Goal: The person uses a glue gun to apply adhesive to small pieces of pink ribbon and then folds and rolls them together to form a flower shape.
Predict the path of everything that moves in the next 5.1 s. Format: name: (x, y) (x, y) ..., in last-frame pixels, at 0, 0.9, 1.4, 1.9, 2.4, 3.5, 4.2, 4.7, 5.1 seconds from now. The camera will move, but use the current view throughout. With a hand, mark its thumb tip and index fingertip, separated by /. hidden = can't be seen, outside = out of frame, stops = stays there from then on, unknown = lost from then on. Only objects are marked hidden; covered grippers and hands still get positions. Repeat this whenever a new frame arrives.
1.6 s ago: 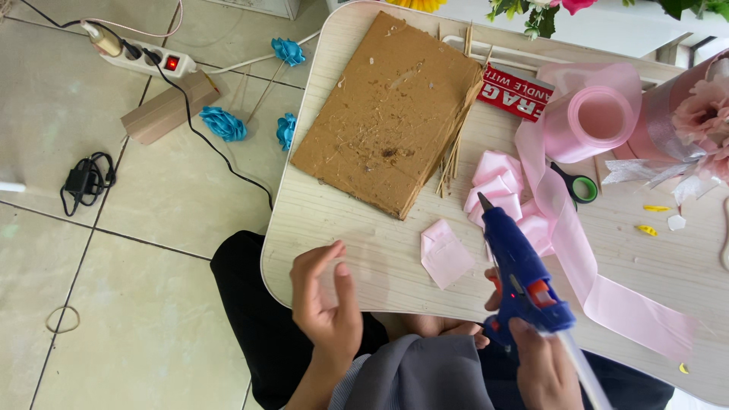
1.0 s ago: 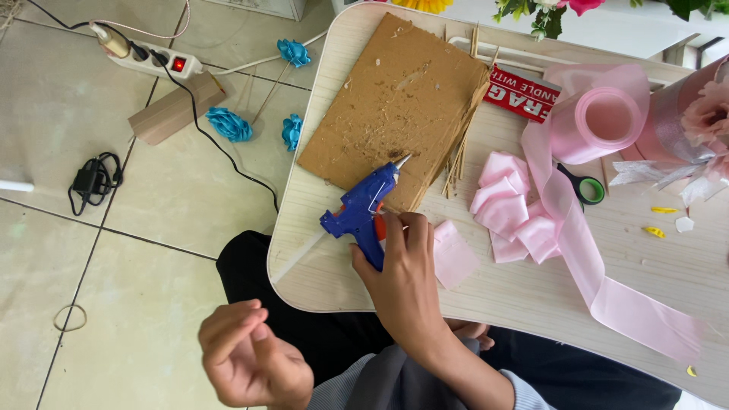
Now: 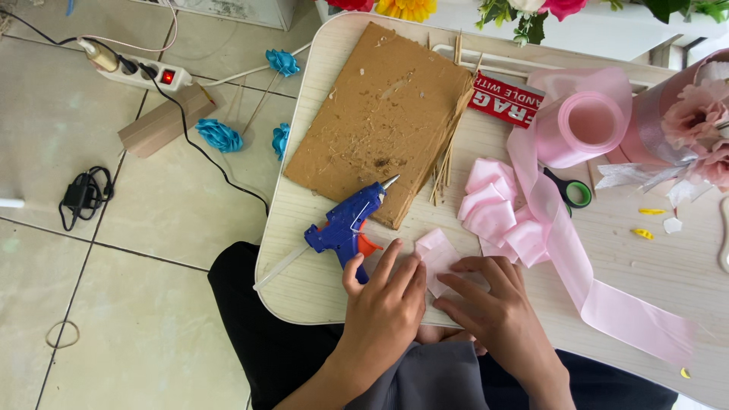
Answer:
left hand: (418, 280)/(422, 270) (419, 281)/(426, 272) (417, 282)/(427, 270) (415, 287)/(424, 269) (412, 284)/(424, 270) (417, 288)/(424, 270) (412, 287)/(422, 271) (415, 294)/(423, 274) (414, 294)/(422, 276)
right hand: (439, 306)/(442, 278) (442, 264)/(451, 264) (443, 265)/(451, 263) (442, 263)/(453, 267) (441, 261)/(457, 268) (443, 256)/(456, 265) (442, 258)/(452, 265) (442, 259)/(453, 264) (441, 266)/(451, 263)

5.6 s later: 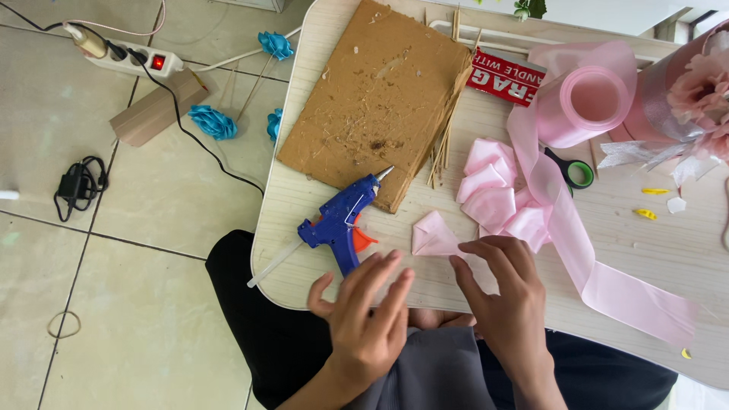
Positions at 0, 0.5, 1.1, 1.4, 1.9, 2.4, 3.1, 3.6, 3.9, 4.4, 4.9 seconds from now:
blue hot glue gun: (341, 216) (340, 219) (388, 245) (375, 185) (508, 266) (582, 299) (520, 289) (491, 292) stops
left hand: (401, 290)/(412, 275) (375, 285)/(331, 245) (282, 254)/(301, 239) (286, 239)/(322, 219) (441, 266)/(460, 279) (434, 257)/(436, 249) (421, 267)/(431, 254) stops
right hand: (459, 256)/(464, 248) (463, 287)/(464, 283) (349, 371)/(350, 363) (368, 351)/(362, 338) (485, 311)/(452, 243) (532, 317)/(519, 310) (494, 313)/(484, 305) (478, 321)/(473, 320) (476, 323)/(473, 317) (475, 323)/(479, 324) (474, 320)/(479, 319)

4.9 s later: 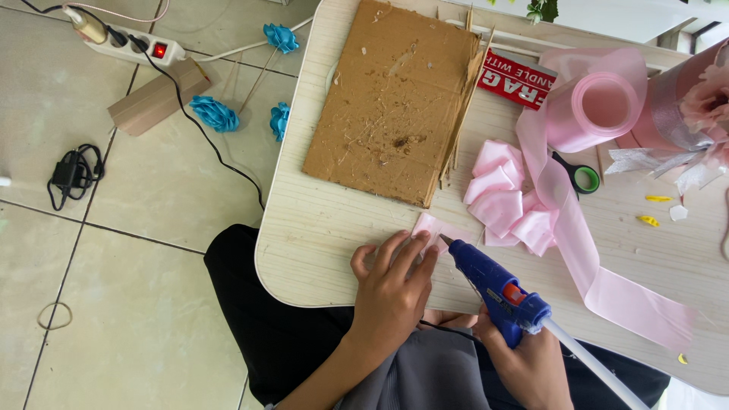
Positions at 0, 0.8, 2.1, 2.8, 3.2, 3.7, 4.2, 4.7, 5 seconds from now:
blue hot glue gun: (497, 292) (496, 292) (362, 194) (353, 198) stops
small folded pink ribbon piece: (435, 230) (434, 230) (450, 238) (436, 235) (440, 238) (442, 238) stops
left hand: (426, 265)/(436, 251) (424, 265)/(435, 251) (228, 293)/(237, 282) (481, 311)/(444, 276) (483, 313)/(443, 258) (443, 283)/(441, 258) (485, 324)/(442, 273) (450, 253)/(444, 263) (448, 250)/(438, 257)
right hand: (478, 320)/(483, 320) (477, 321)/(483, 321) (355, 230)/(386, 201) (463, 258)/(457, 235) (460, 266)/(459, 254) (456, 277)/(454, 262) (469, 266)/(466, 254) (467, 254)/(470, 255) (463, 255)/(466, 256)

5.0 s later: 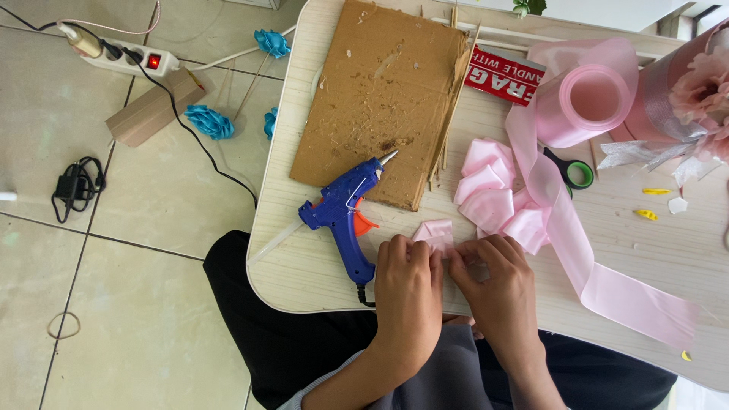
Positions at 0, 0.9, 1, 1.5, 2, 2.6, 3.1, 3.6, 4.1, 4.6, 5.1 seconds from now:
small folded pink ribbon piece: (435, 236) (436, 236) (436, 236) (433, 236) (433, 237) (432, 239) (430, 239) (452, 259) (459, 274) (459, 280) (462, 282)
left hand: (438, 252)/(429, 259) (433, 249)/(429, 244) (432, 251)/(435, 255) (432, 269)/(438, 248) (414, 275)/(423, 254) (381, 267)/(393, 254) (382, 277)/(393, 268) (434, 301)/(422, 257) (450, 290)/(443, 298) (446, 282)/(446, 283) (448, 279)/(444, 290)
right hand: (453, 257)/(457, 257) (454, 254)/(459, 259) (452, 253)/(459, 258) (455, 254)/(456, 253) (444, 261)/(445, 244) (453, 255)/(449, 249) (448, 242)/(444, 240) (484, 259)/(476, 258) (494, 285)/(479, 269) (480, 282)/(475, 275) (477, 280)/(479, 284)

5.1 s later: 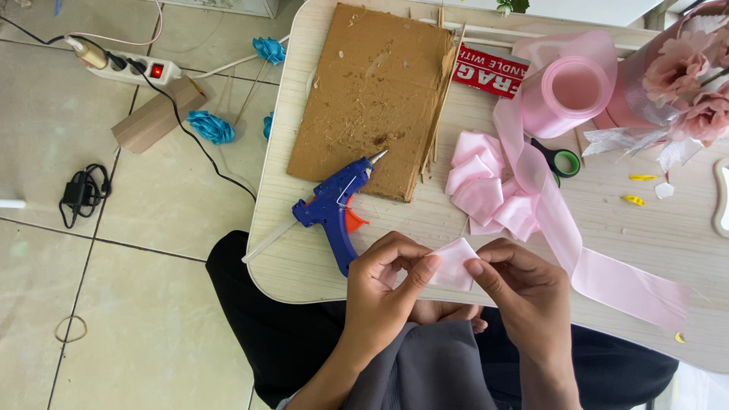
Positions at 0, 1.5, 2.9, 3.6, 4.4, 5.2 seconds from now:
blue hot glue gun: (334, 199) (324, 157) (339, 113) stops
small folded pink ribbon piece: (452, 263) (467, 262) (443, 252) (427, 233) (428, 232) (420, 229)
brown cardboard sheet: (371, 101) (380, 87) stops
pile of pink ribbon petals: (486, 187) (486, 187) (486, 187) (493, 165) (505, 186) (511, 185)
left hand: (437, 257)/(434, 269) (323, 219)/(298, 197) (446, 258)/(443, 241) (415, 236)/(420, 224) (420, 241)/(412, 215) (413, 238)/(405, 209)
right hand: (468, 263)/(471, 267) (481, 270)/(485, 263) (479, 246)/(474, 234) (487, 213)/(471, 180) (452, 238)/(449, 227) (538, 229)/(554, 199)

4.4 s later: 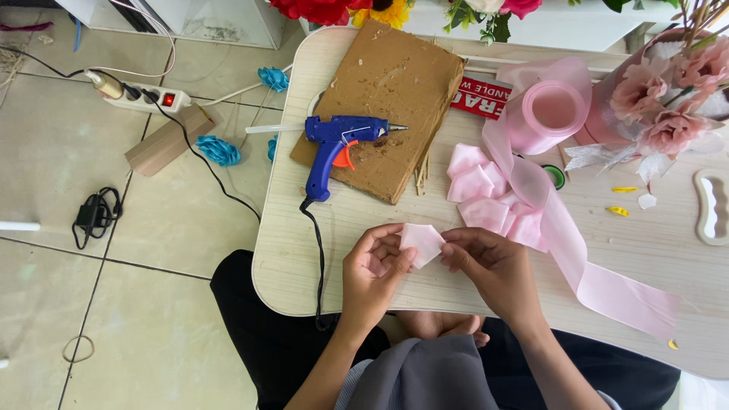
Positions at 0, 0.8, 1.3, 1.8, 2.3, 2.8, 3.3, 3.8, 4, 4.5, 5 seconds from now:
pile of pink ribbon petals: (492, 199) (496, 198) (493, 195) (483, 191) (508, 199) stops
thin wooden skewer: hidden hidden hidden hidden hidden hidden (421, 180) (424, 178) (423, 181) (423, 186) (428, 203)
right hand: (445, 249)/(442, 239) (525, 239)/(539, 210) (499, 230)/(501, 213) (496, 211)/(494, 210) (424, 187)/(428, 182) (445, 180)/(437, 178) (414, 191)/(429, 191) (425, 189)/(433, 192) (421, 193)/(431, 195) (427, 195)/(432, 199) (447, 225)/(451, 236)

